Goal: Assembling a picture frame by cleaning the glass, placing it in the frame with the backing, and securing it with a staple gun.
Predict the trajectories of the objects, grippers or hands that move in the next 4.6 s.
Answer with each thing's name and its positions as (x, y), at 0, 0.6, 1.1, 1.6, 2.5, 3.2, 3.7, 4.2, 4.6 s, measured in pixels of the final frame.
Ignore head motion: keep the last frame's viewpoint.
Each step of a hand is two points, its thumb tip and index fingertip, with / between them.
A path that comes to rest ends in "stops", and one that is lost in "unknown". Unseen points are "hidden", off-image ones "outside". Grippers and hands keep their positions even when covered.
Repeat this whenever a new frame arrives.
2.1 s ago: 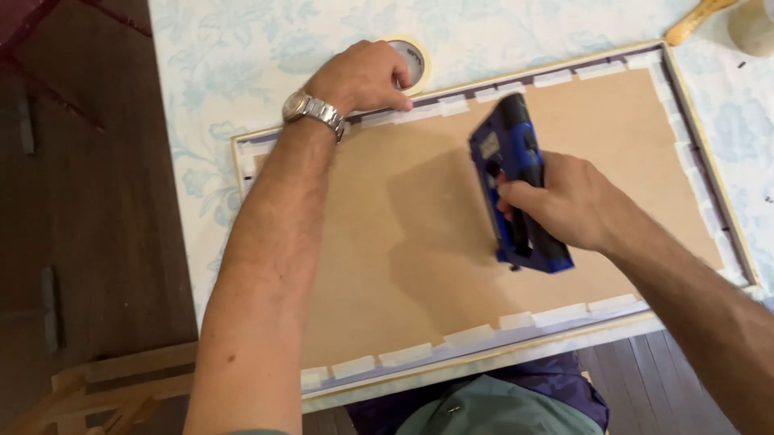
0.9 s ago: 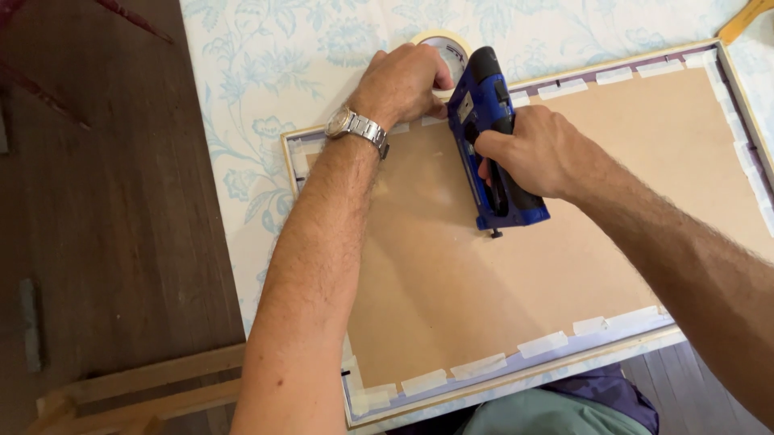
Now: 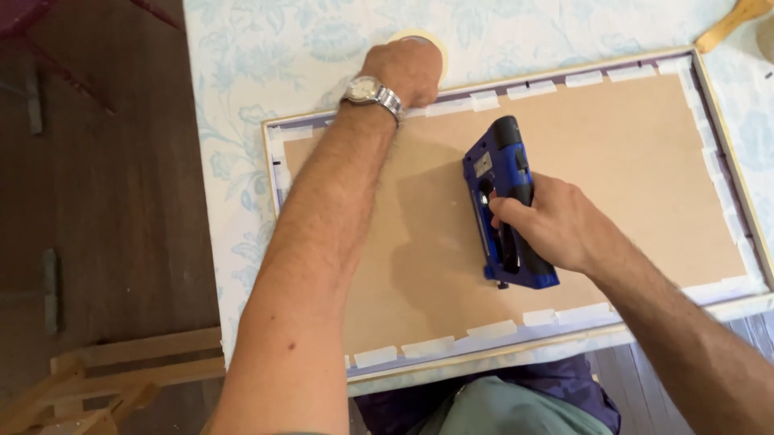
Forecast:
blue staple gun: (505, 203) (356, 173) (326, 156) (323, 161) (469, 230) (518, 213) (516, 217) (479, 174) (380, 223)
roll of cream masking tape: (416, 58) (309, 80) (307, 82) (313, 84) (319, 73) (340, 421) outside (331, 332) (338, 333)
gold picture frame with backing board: (520, 211) (520, 211) (520, 211) (520, 211) (520, 211) (520, 211) (520, 211) (503, 160) (502, 165)
left hand: (414, 85)/(416, 90) (321, 130)/(292, 105) (322, 128)/(288, 108) (323, 128)/(299, 116) (316, 106)/(327, 106) outside outside (337, 374)/(353, 358) (345, 333)/(323, 298)
right hand: (499, 204)/(496, 221) (350, 178)/(359, 201) (317, 160)/(324, 189) (317, 164)/(324, 194) (458, 232)/(456, 243) (515, 213)/(501, 216) (514, 217)/(499, 220) (509, 197)/(492, 176) (400, 242)/(395, 208)

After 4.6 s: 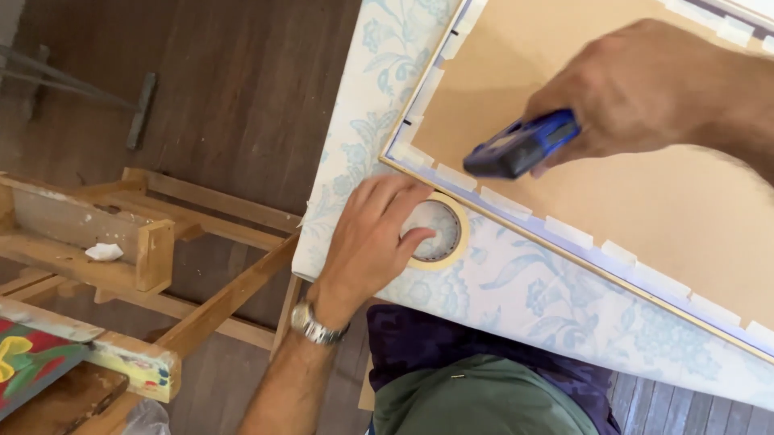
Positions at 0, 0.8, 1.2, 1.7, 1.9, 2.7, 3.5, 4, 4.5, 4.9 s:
blue staple gun: (526, 143) (496, 140) (494, 144) (551, 112) (652, 135) (664, 203) (595, 205) (584, 206) (583, 200) (739, 207)
roll of cream masking tape: (432, 231) (432, 227) (432, 223) (432, 232) (432, 238) (531, 288) (525, 280) stops
left hand: (438, 234)/(434, 191) (449, 203)/(444, 180) (447, 201)/(443, 178) (444, 210)/(448, 191) (441, 215)/(450, 197) (543, 270)/(544, 227) (542, 253)/(532, 232) (541, 250)/(531, 229) (536, 251)/(531, 231) (533, 253)/(545, 233)
right hand: (541, 169)/(547, 134) (506, 147)/(523, 128) (502, 152)/(527, 125) (571, 128)/(584, 101) (665, 156)/(670, 127) (647, 242)/(680, 196) (594, 219)/(615, 191) (598, 217)/(612, 187) (597, 216)/(613, 180) (757, 229)/outside

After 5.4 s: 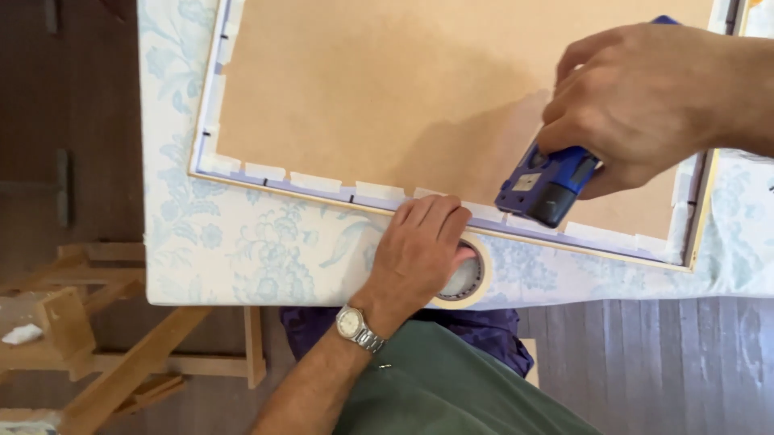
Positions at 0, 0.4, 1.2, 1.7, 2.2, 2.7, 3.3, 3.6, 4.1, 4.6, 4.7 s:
blue staple gun: (556, 173) (532, 180) (521, 176) (528, 173) (648, 160) (751, 151) (718, 197) (710, 196) (703, 201) stops
roll of cream masking tape: (457, 271) (475, 273) (478, 274) (482, 276) (481, 279) (530, 290) (591, 300) (594, 297) (609, 299) (613, 296) (617, 296)
left hand: (471, 253)/(465, 216) (490, 255)/(479, 223) (493, 252)/(474, 229) (494, 250)/(477, 227) (492, 257)/(489, 231) (541, 254)/(555, 251) (606, 280)/(597, 254) (610, 279)/(600, 250) (622, 274)/(599, 249) (623, 268)/(603, 248) (623, 267)/(606, 248)
right hand: (567, 187)/(575, 153) (546, 188)/(558, 160) (538, 199)/(544, 163) (537, 203)/(549, 161) (642, 177)/(666, 138) (736, 188)/(736, 136) (679, 186)/(660, 195) (674, 189)/(662, 198) (672, 196)/(673, 199) (684, 206)/(683, 193) (683, 207)/(684, 196)

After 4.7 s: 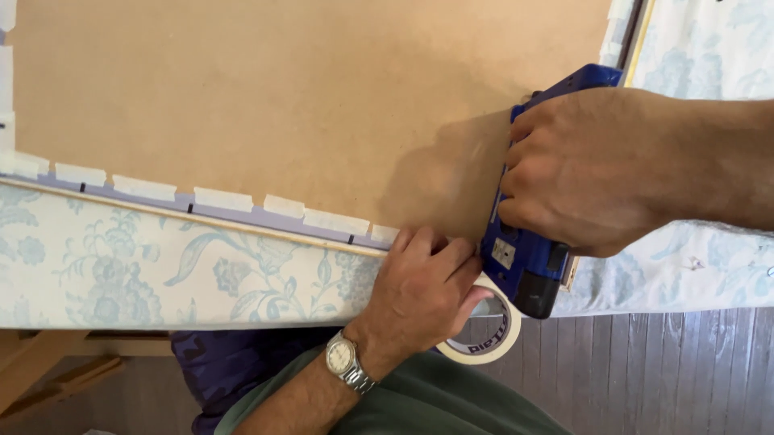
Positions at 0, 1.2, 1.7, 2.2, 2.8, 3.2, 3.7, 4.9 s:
blue staple gun: (530, 242) (722, 148) outside outside outside stops
roll of cream masking tape: (478, 321) (477, 330) (476, 330) (465, 358) (331, 355) (658, 234) hidden (675, 202)
gold picture frame with backing board: (302, 79) (302, 79) (302, 79) (302, 79) (302, 79) (302, 79) (302, 79) outside
left hand: (491, 287)/(473, 267) (497, 300)/(482, 278) (491, 315)/(496, 270) (480, 324)/(480, 313) (310, 314)/(310, 305) (159, 240)/(141, 216) outside unknown
right hand: (555, 223)/(558, 210) (715, 183)/(738, 128) outside unknown

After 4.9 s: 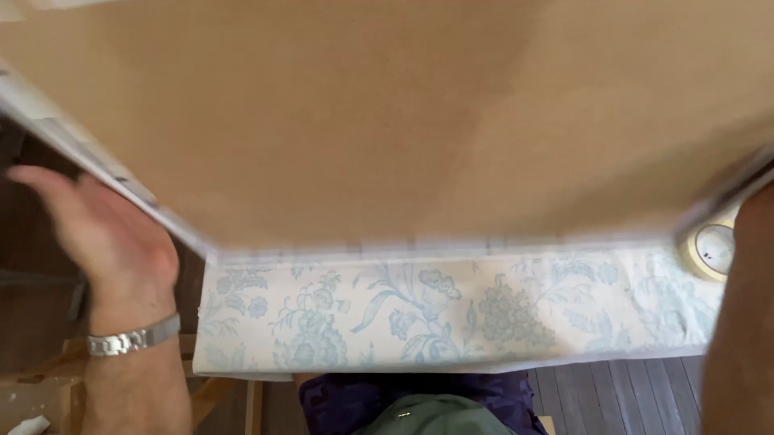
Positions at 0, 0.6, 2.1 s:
gold picture frame with backing board: (411, 85) (446, 225) (430, 226)
left hand: (30, 176)/(108, 123) (183, 209)/(229, 197) (197, 218)/(245, 202)
right hand: (735, 164)/(711, 169) (692, 193)/(644, 183) (719, 209)/(614, 191)

